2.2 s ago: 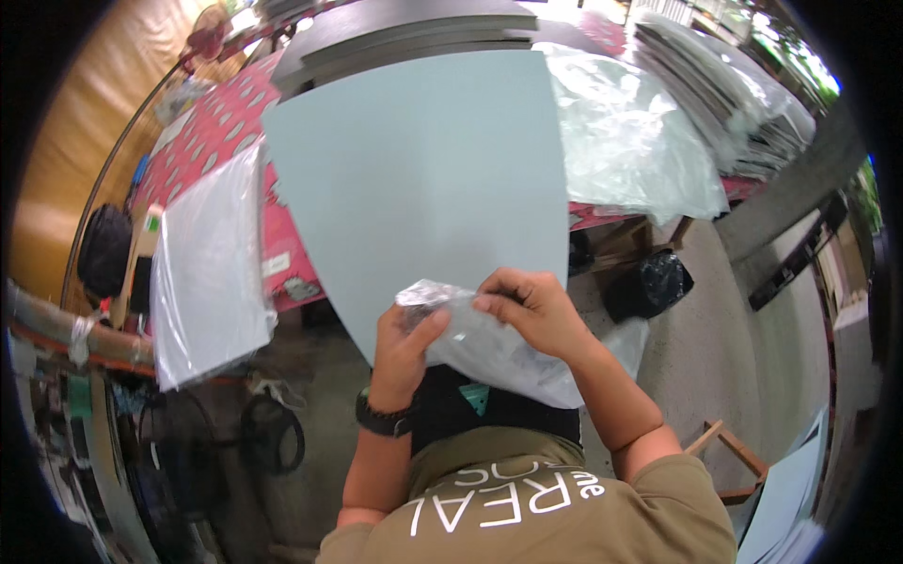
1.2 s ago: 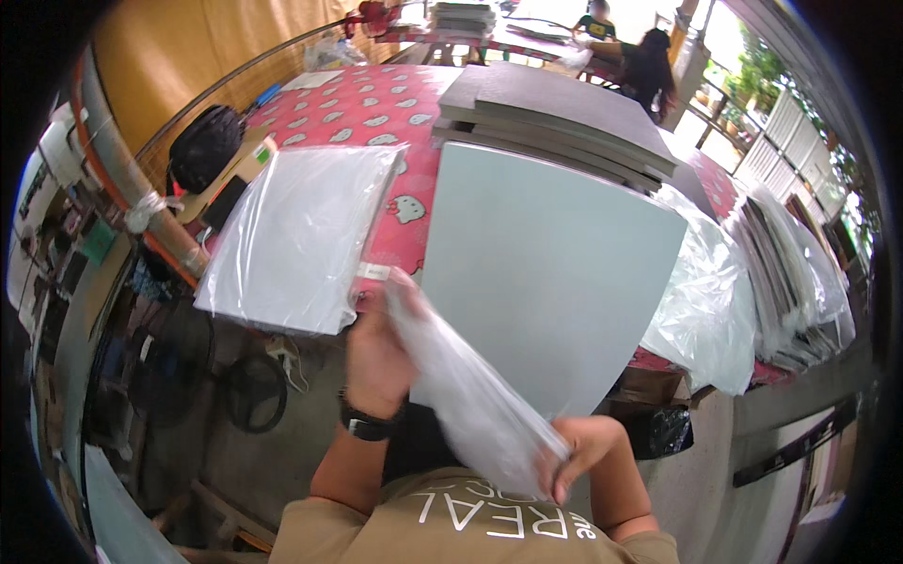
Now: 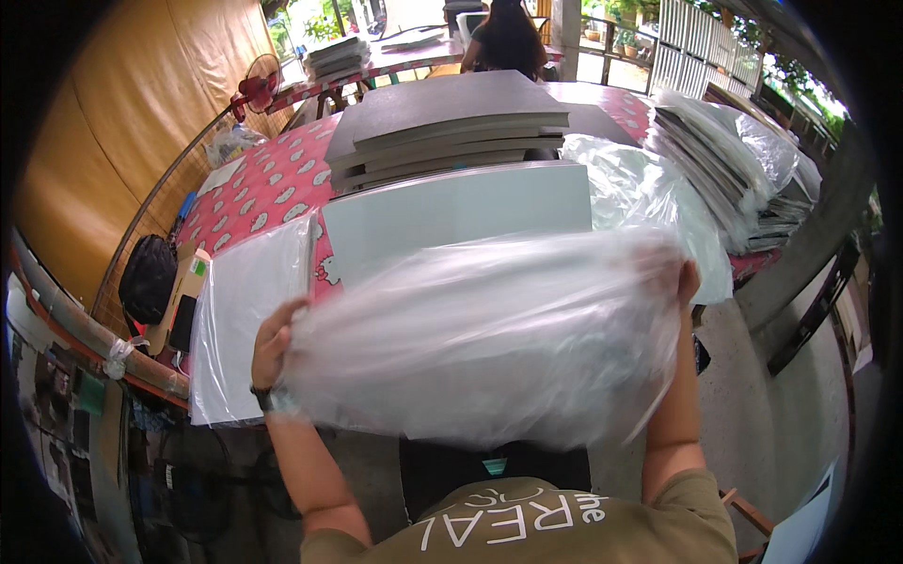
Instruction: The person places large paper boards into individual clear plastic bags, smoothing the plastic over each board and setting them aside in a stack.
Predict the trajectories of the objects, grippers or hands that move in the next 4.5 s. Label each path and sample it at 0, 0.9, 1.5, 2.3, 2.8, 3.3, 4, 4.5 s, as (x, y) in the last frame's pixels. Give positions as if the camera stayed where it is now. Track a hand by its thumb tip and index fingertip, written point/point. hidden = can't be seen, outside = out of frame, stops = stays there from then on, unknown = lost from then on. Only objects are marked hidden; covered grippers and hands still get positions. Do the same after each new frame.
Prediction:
large paper board, pale blue with black reverse: (463, 247) (472, 329) (486, 332) (515, 482) (384, 182) (222, 327) (267, 313) (267, 324)
clear plastic bag: (487, 338) (483, 300) (486, 325) (506, 483) (382, 183) (218, 330) (267, 313) (267, 324)
left hand: (313, 342)/(321, 306) (336, 362)/(338, 360) (395, 432)/(393, 427) (411, 437)/(404, 424) (381, 333)/(390, 310) (264, 378)/(259, 369) (245, 399)/(225, 397) (293, 378)/(290, 375)
right hand: (671, 267)/(641, 250) (646, 317)/(640, 307) (589, 416)/(588, 409) (587, 405)/(588, 401) (562, 377)/(566, 323) (315, 388)/(280, 377) (528, 410)/(519, 398) (638, 272)/(642, 259)

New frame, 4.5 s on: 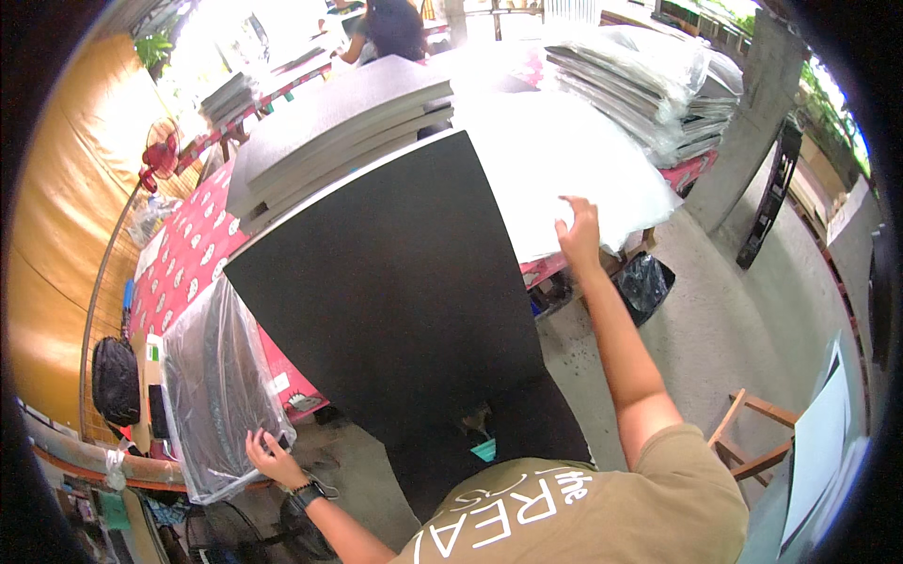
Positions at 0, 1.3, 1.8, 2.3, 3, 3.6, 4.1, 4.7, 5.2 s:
clear plastic bag: hidden (425, 384) (436, 391) (433, 408) (448, 416) (433, 404) (434, 408) (430, 413) (434, 407)
left hand: (265, 437)/(262, 434) (329, 363)/(345, 358) (344, 384)/(388, 380) (314, 410)/(347, 397) (452, 389)/(416, 355) (402, 377)/(407, 384) (409, 385)/(408, 379) (394, 382)/(364, 357) (383, 387)/(410, 381)
right hand: (556, 219)/(556, 205) (479, 357)/(476, 341) (432, 356)/(427, 332) (448, 362)/(440, 340) (428, 376)/(425, 361) (427, 360)/(433, 360) (427, 355)/(430, 357) (413, 381)/(412, 370) (426, 351)/(430, 359)

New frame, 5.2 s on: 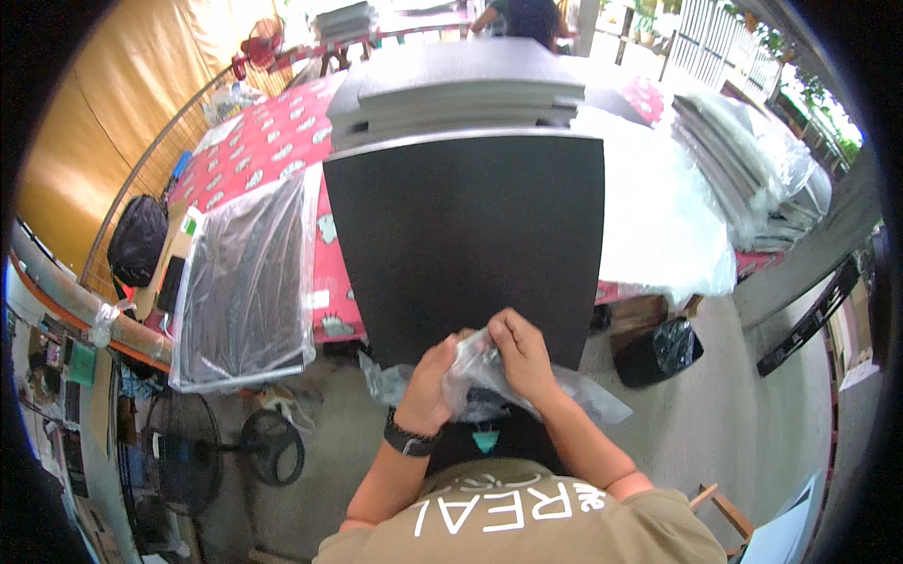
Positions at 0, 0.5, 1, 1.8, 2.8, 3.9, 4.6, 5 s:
large paper board, black with pale reverse: (470, 251) (470, 251) (470, 251) (470, 251) (500, 274) (506, 408) (285, 104) (228, 299)
clear plastic bag: (483, 378) (493, 389) (527, 376) (485, 339) (514, 252) (504, 411) (280, 107) (223, 303)
left hand: (441, 341)/(467, 344) (476, 407)/(450, 344) (275, 346)/(313, 314) (307, 352)/(313, 338) (280, 231)/(295, 213) (390, 433)/(389, 408) (330, 286)/(346, 260) (250, 354)/(251, 343)
right hand: (498, 321)/(496, 330) (470, 379)/(474, 386) (668, 366)/(639, 337) (678, 362)/(650, 341) (683, 216)/(666, 202) (578, 383)/(578, 376) (401, 315)/(396, 280) (320, 383)/(289, 369)

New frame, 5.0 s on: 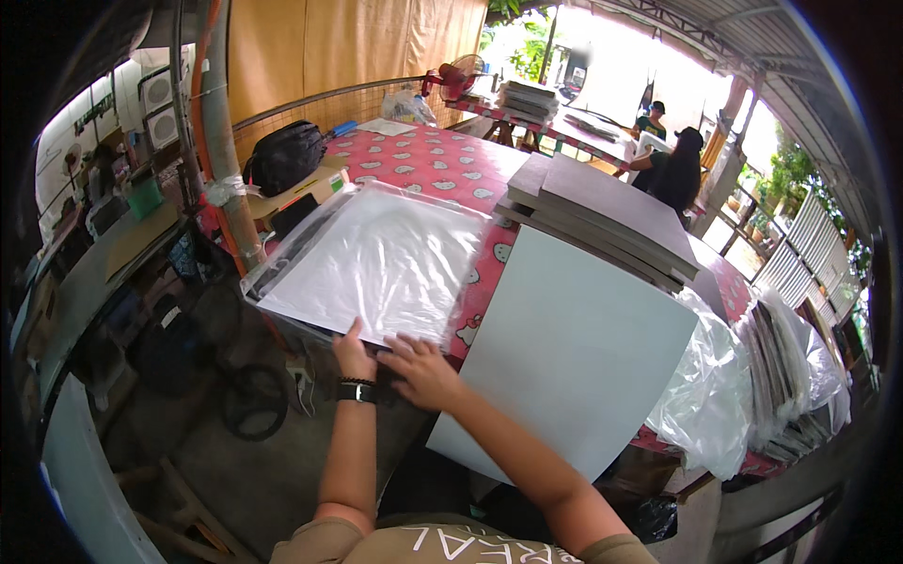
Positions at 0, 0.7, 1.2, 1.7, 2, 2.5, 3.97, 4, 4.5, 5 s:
clear plastic bag: hidden hidden hidden hidden hidden hidden (627, 463) (628, 467) (561, 493) (564, 470)
left hand: (349, 318)/(351, 311) (316, 322)/(304, 327) (308, 323)/(298, 323) (387, 349)/(377, 329) (458, 370)/(456, 350) (447, 373)/(448, 354) (567, 481)/(574, 435) (566, 474)/(569, 435) (553, 430)/(549, 436) (507, 421)/(506, 419)
right hand: (402, 383)/(388, 354) (553, 481)/(552, 468) (654, 426)/(665, 417) (684, 454)/(689, 448) (687, 448)/(700, 442) (687, 453)/(702, 437) (549, 466)/(549, 454) (553, 461)/(553, 450) (571, 442)/(570, 444) (635, 430)/(623, 434)

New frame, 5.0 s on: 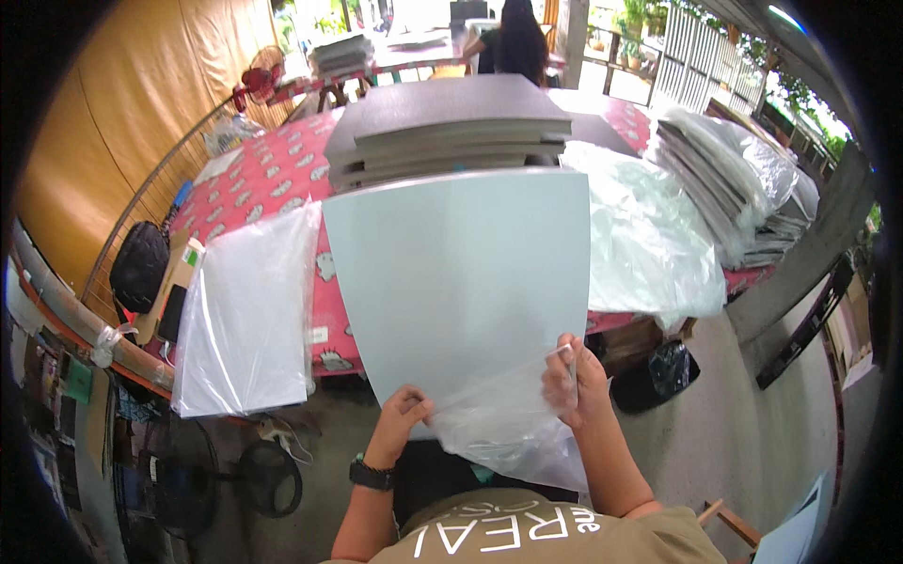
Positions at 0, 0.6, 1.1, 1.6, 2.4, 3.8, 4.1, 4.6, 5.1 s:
large paper board, pale blue with black reverse: (463, 289) (463, 289) (463, 289) (463, 289) (463, 289) (472, 306) (463, 301) (467, 297) (419, 302)
clear plastic bag: (508, 423) (443, 428) (435, 427) (431, 415) (458, 234) (464, 307) (460, 302) (467, 298) (420, 303)
left hand: (422, 403)/(427, 395) (288, 365)/(310, 341) (283, 388)/(303, 370) (270, 383)/(285, 358) (328, 229)/(325, 194) (373, 420)/(365, 404) (381, 399)/(373, 395) (442, 444)/(429, 422) (485, 443)/(485, 417)
right hand: (563, 345)/(550, 357) (609, 456)/(599, 456) (589, 432)/(575, 434) (591, 456)/(578, 457) (597, 196)/(589, 169) (571, 407)/(573, 402) (570, 414)/(573, 408) (569, 420)/(574, 417) (526, 475)/(528, 471)

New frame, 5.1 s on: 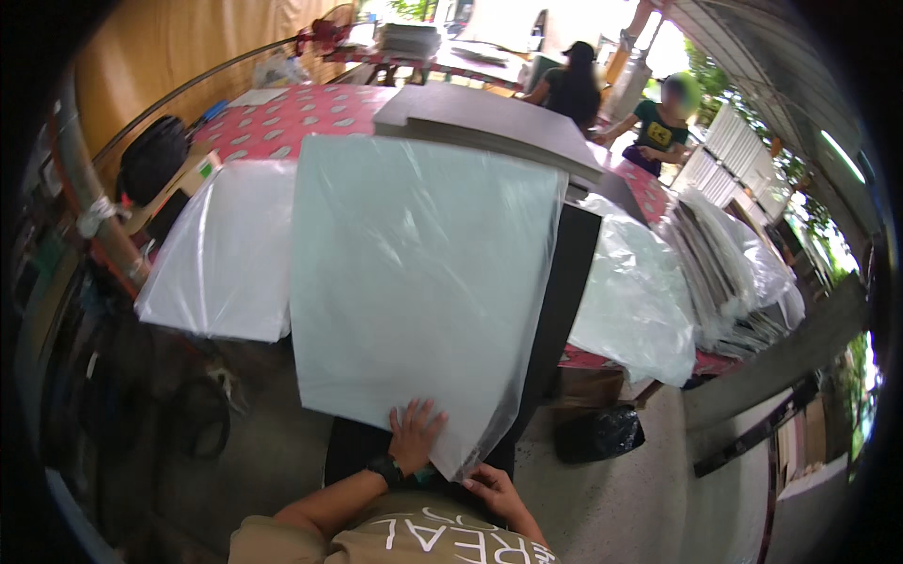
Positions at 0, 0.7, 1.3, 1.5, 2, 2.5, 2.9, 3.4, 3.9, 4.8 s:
large paper board, pale blue with black reverse: (416, 289) (248, 240) (251, 247) (259, 243) (254, 241) stops
clear plastic bag: (419, 289) (249, 240) (252, 247) (259, 243) (253, 242) stops
clear plastic bag: hidden hidden hidden hidden hidden (571, 392) (494, 413) (493, 402) (486, 401) (477, 411)
left hand: (435, 443)/(445, 416) (155, 303)/(148, 311) (174, 304)/(160, 321) (201, 296)/(176, 313) (215, 324)/(189, 322) (442, 399)/(446, 347) (493, 369)/(493, 365) (480, 338)/(483, 336) (473, 349)/(473, 349) (432, 355)/(424, 334)
right hand: (469, 484)/(471, 480) (443, 466)/(437, 456) (453, 447)/(450, 440) (456, 448)/(453, 441) (640, 351)/(654, 344) (519, 428)/(505, 416) (537, 355)/(529, 350) (493, 359)/(492, 364) (499, 358)/(501, 362) (518, 379)/(510, 382)

